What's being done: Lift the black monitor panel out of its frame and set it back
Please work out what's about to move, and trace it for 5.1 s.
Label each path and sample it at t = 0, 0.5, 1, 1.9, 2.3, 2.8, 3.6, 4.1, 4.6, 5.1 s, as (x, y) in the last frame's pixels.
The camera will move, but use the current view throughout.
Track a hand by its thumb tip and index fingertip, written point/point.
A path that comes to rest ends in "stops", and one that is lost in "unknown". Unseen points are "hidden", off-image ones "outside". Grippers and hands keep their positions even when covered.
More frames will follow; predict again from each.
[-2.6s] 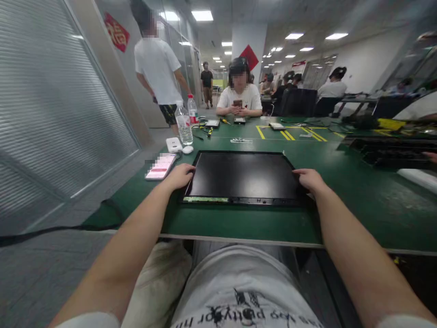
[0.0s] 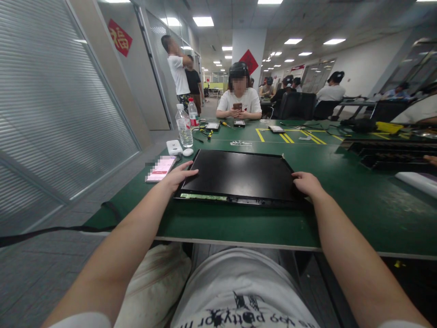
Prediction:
black monitor panel: (241, 175) (241, 175) (241, 173) (241, 173) (240, 170) (241, 170) (248, 162) (258, 157) (300, 159) (340, 161)
left hand: (200, 172)/(194, 162) (201, 172)/(200, 166) (197, 169)/(198, 161) (202, 169)/(197, 163) (200, 166)/(196, 160) (199, 167)/(196, 159) (190, 159)/(190, 155) (176, 146)/(196, 153) (174, 147)/(196, 152) (197, 163)/(194, 163)
right hand: (295, 183)/(290, 176) (295, 182)/(290, 177) (295, 182)/(289, 176) (293, 181)/(289, 177) (291, 174)/(291, 171) (292, 174)/(292, 176) (311, 153)/(293, 159) (314, 158)/(308, 155) unknown

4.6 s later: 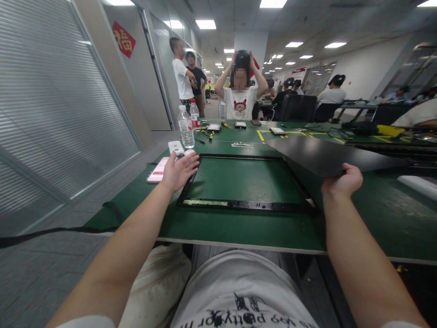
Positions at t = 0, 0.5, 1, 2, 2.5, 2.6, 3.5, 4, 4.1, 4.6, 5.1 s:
black monitor panel: (301, 161) (341, 164) (327, 164) (323, 166) (323, 166) (322, 165) (296, 152) (262, 160) (260, 161) (237, 166) (234, 168)
left hand: (176, 148)/(198, 154) (198, 165)/(196, 164) (195, 175)/(197, 169) (193, 181)/(198, 170) (193, 182)/(198, 169) (194, 180)/(197, 169) (197, 173)/(196, 167) (188, 155)/(195, 160) (188, 156)/(196, 160) (182, 159)/(185, 158) (188, 162)/(189, 159)

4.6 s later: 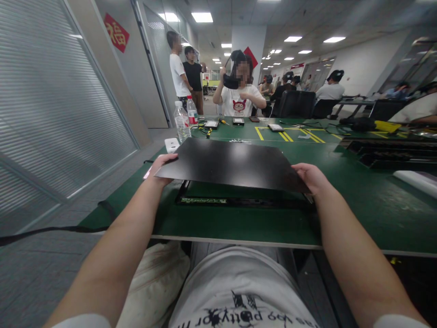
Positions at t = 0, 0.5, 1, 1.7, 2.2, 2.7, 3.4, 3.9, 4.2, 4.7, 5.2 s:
black monitor panel: (234, 163) (231, 165) (236, 169) (240, 172) stops
left hand: (179, 156)/(182, 155) (184, 159)/(186, 156) (193, 164)/(195, 160) (200, 168)/(199, 167) (200, 168)/(200, 162) (194, 163)/(197, 159) (196, 166)/(197, 159) (195, 168)/(199, 158) (194, 169)/(198, 158) (195, 169)/(200, 159) (197, 166)/(198, 160)
right hand: (290, 169)/(286, 166) (294, 171)/(292, 166) (296, 173)/(295, 169) (298, 173)/(296, 173) stops

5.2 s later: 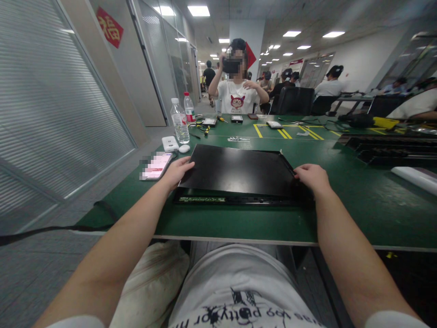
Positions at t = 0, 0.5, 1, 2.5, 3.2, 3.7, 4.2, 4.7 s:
left hand: (195, 164)/(196, 158) (197, 167)/(194, 163) (196, 172)/(195, 169) (197, 174)/(197, 167) (198, 192)/(205, 173) (195, 196)/(206, 173) (195, 194)/(206, 169) (198, 174)/(197, 165)

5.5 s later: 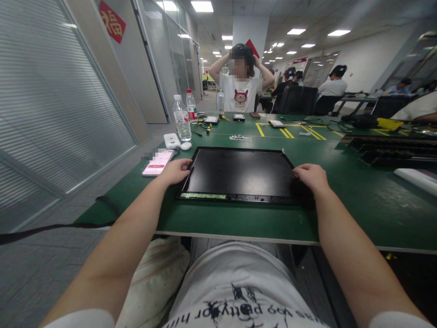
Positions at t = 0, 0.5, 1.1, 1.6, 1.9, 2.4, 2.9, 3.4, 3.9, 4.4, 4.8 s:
left hand: (189, 173)/(193, 162) (190, 173)/(194, 162) (189, 173)/(194, 165) (187, 172)/(193, 166) (187, 172)/(193, 165) (187, 172)/(192, 168) (188, 171)/(189, 169) (187, 170)/(189, 169) (185, 182)/(186, 175) (177, 209)/(179, 180) (174, 202)/(179, 180)

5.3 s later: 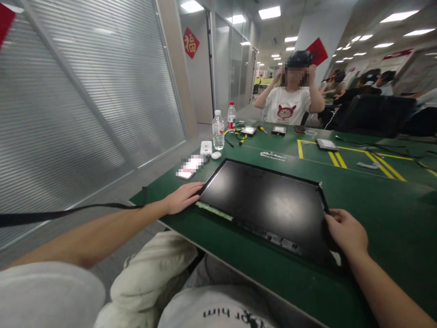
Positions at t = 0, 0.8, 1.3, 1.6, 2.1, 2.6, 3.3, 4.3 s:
black monitor panel: (265, 199) (265, 199) (265, 199) (265, 199) (265, 199) (256, 196) stops
left hand: (199, 197)/(205, 190) (200, 196)/(206, 188) (201, 196)/(206, 190) (216, 176)/(211, 181) (214, 175)/(212, 178) (215, 174)/(215, 169) (221, 171)/(221, 169) (222, 173)/(223, 165)
right hand: (327, 214)/(327, 213) (327, 215)/(327, 212) (328, 214)/(328, 211) (324, 212)/(323, 207) (330, 218)/(328, 211) (328, 219)/(324, 211) (323, 217)/(325, 210) (322, 214)/(328, 204)

